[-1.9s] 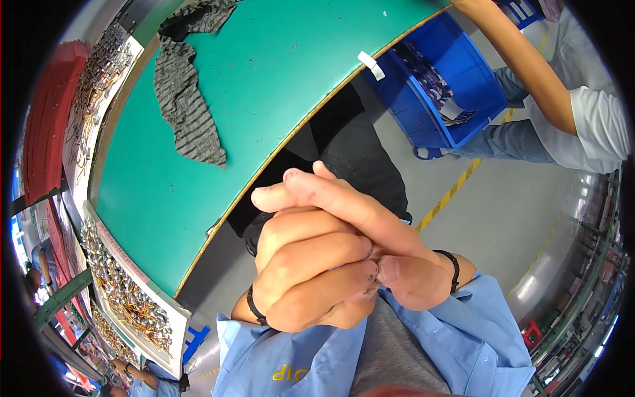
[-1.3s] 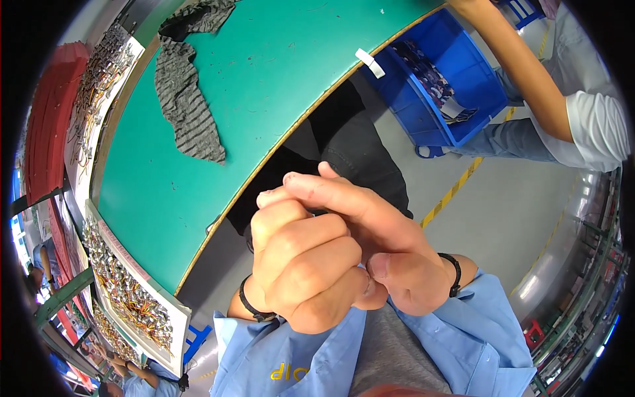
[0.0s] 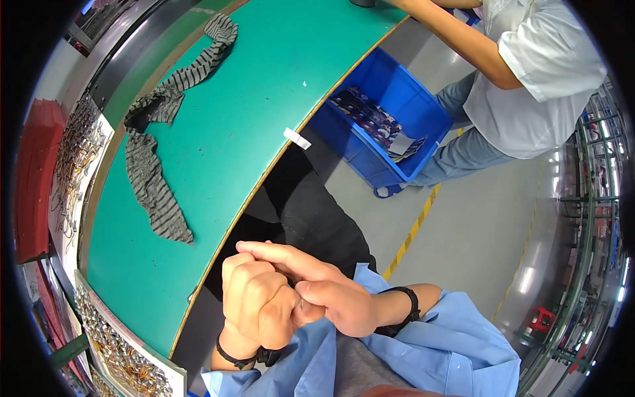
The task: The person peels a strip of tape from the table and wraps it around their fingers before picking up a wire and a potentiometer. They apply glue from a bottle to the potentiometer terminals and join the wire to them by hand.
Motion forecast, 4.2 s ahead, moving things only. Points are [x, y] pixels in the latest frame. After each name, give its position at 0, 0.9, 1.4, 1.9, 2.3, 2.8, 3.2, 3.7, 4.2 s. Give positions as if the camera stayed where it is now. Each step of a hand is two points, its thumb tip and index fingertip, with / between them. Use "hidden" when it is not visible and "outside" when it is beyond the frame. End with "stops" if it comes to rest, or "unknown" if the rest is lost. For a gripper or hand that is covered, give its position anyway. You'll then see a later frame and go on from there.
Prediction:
left hand: [299, 280]/[283, 300] [313, 286]/[307, 288] [283, 261]/[282, 265] [283, 250]/[275, 252] [285, 254]/[279, 263] [279, 278]/[275, 279] [252, 270]/[245, 261] [210, 248]/[200, 237] [212, 242]/[206, 234]
right hand: [302, 291]/[247, 248] [328, 271]/[246, 240] [295, 260]/[240, 237] [285, 251]/[243, 228] [285, 257]/[245, 237] [289, 239]/[286, 257] [282, 238]/[283, 264] [277, 261]/[271, 271] [279, 243]/[286, 264]

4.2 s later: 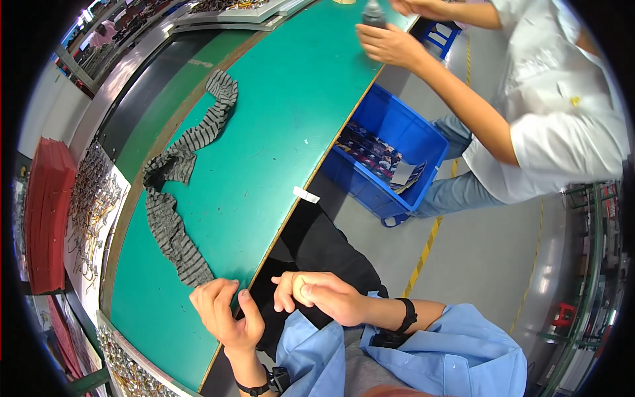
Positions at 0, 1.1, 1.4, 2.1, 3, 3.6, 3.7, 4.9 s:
left hand: [240, 291]/[234, 284] [256, 280]/[238, 276] [256, 278]/[239, 278] [204, 362]/[199, 363] [208, 366]/[197, 363] outside outside unknown
right hand: [301, 289]/[307, 306] [249, 269]/[263, 269] [202, 270]/[221, 265] [202, 237]/[215, 239] [215, 247]/[219, 247] [215, 241]/[220, 246] [213, 242]/[219, 246] [214, 249]/[214, 253]

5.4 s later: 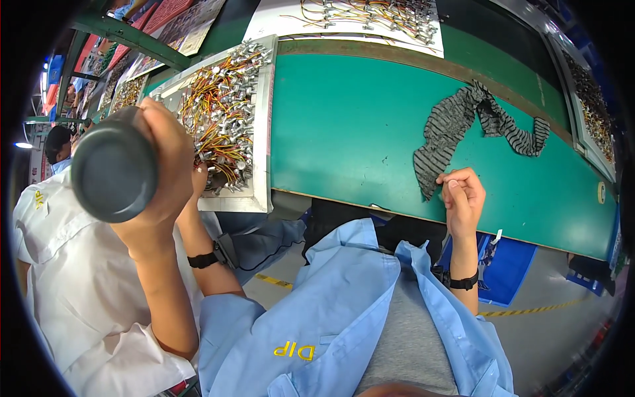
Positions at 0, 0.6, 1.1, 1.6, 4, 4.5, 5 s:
bunch of wired potentiometers: [216, 144] [211, 142] [339, 111] [356, 137] [351, 144] stops
left hand: [182, 148]/[156, 118] [225, 135]/[208, 106] [338, 112]/[347, 80] [378, 134]/[386, 123] unknown

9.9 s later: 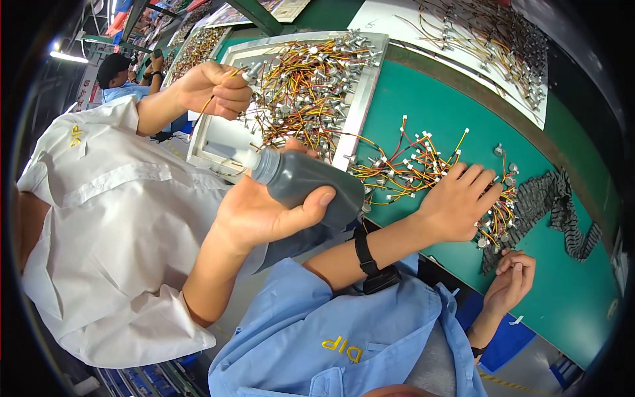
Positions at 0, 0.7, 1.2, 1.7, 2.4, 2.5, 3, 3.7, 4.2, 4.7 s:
single potentiometer with wires: hidden hidden [528, 254] [530, 281] [493, 284] [491, 283] [504, 289] [492, 299] stops
left hand: [473, 212]/[495, 187] [472, 234]/[498, 216] [460, 223]/[488, 206] [479, 247]/[495, 239] [486, 274]/[498, 273] [487, 270]/[501, 269] [490, 282]/[503, 277] [478, 296]/[477, 294] [473, 299]/[475, 296] [474, 300]/[474, 297]
right hand: [519, 262]/[513, 262] [496, 249]/[507, 244] [523, 261]/[530, 260] [522, 283]/[536, 287] [494, 287]/[503, 282] [492, 287]/[501, 281] [507, 294]/[515, 297] [495, 302]/[500, 304] [515, 287]/[521, 281] [515, 269]/[514, 266]

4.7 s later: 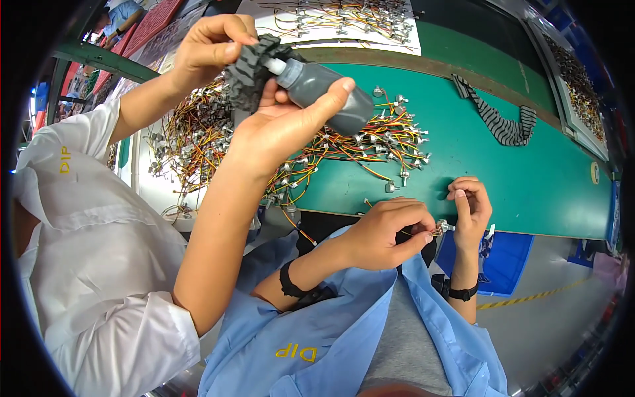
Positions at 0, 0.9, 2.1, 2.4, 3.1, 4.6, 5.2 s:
single potentiometer with wires: [440, 227] [421, 250] [433, 233] [424, 222] [429, 214] [430, 225] [430, 225]
left hand: [425, 237]/[422, 234] [405, 254]/[401, 250] [418, 244]/[416, 242] [414, 234]/[413, 233] [418, 225]/[415, 225] [417, 237]/[414, 234] unknown
right hand: [458, 190]/[456, 188] [408, 187]/[406, 168] [441, 183]/[440, 190] [437, 182]/[439, 190] [435, 183]/[438, 187] [442, 183]/[442, 186] [441, 183]/[442, 186]

